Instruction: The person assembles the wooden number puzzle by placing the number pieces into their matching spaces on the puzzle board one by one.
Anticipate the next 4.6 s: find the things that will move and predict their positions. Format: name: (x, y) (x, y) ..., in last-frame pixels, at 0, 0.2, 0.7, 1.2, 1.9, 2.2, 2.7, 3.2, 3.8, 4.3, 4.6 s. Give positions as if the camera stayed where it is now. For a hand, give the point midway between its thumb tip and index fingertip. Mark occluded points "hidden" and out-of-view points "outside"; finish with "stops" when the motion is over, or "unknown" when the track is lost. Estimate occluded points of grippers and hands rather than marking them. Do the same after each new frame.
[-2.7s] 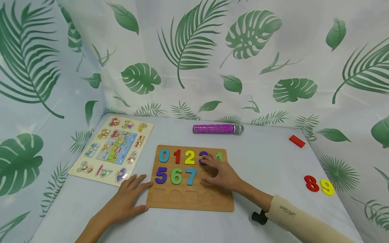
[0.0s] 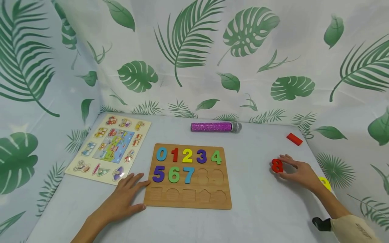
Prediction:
red number 8 puzzle piece: (277, 165) (258, 163) (225, 164) (207, 172) (203, 175) stops
right hand: (284, 165) (265, 162) (231, 163) (214, 172) (210, 174) (209, 174) (209, 174) (209, 174) (209, 175) (230, 164) (272, 166)

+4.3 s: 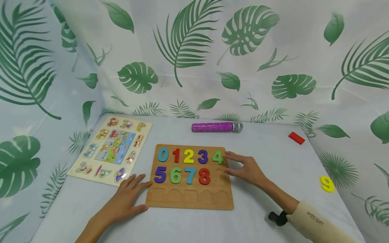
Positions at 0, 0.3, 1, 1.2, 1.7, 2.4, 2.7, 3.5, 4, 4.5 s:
yellow number 9 puzzle piece: (327, 184) (327, 184) (327, 184) (326, 183) (324, 182) (323, 180) (316, 169) (245, 163) (227, 172) (221, 174)
right hand: (231, 164) (274, 165) (332, 182) (335, 183) (331, 180) (333, 180) (324, 169) (252, 163) (234, 171) (228, 174)

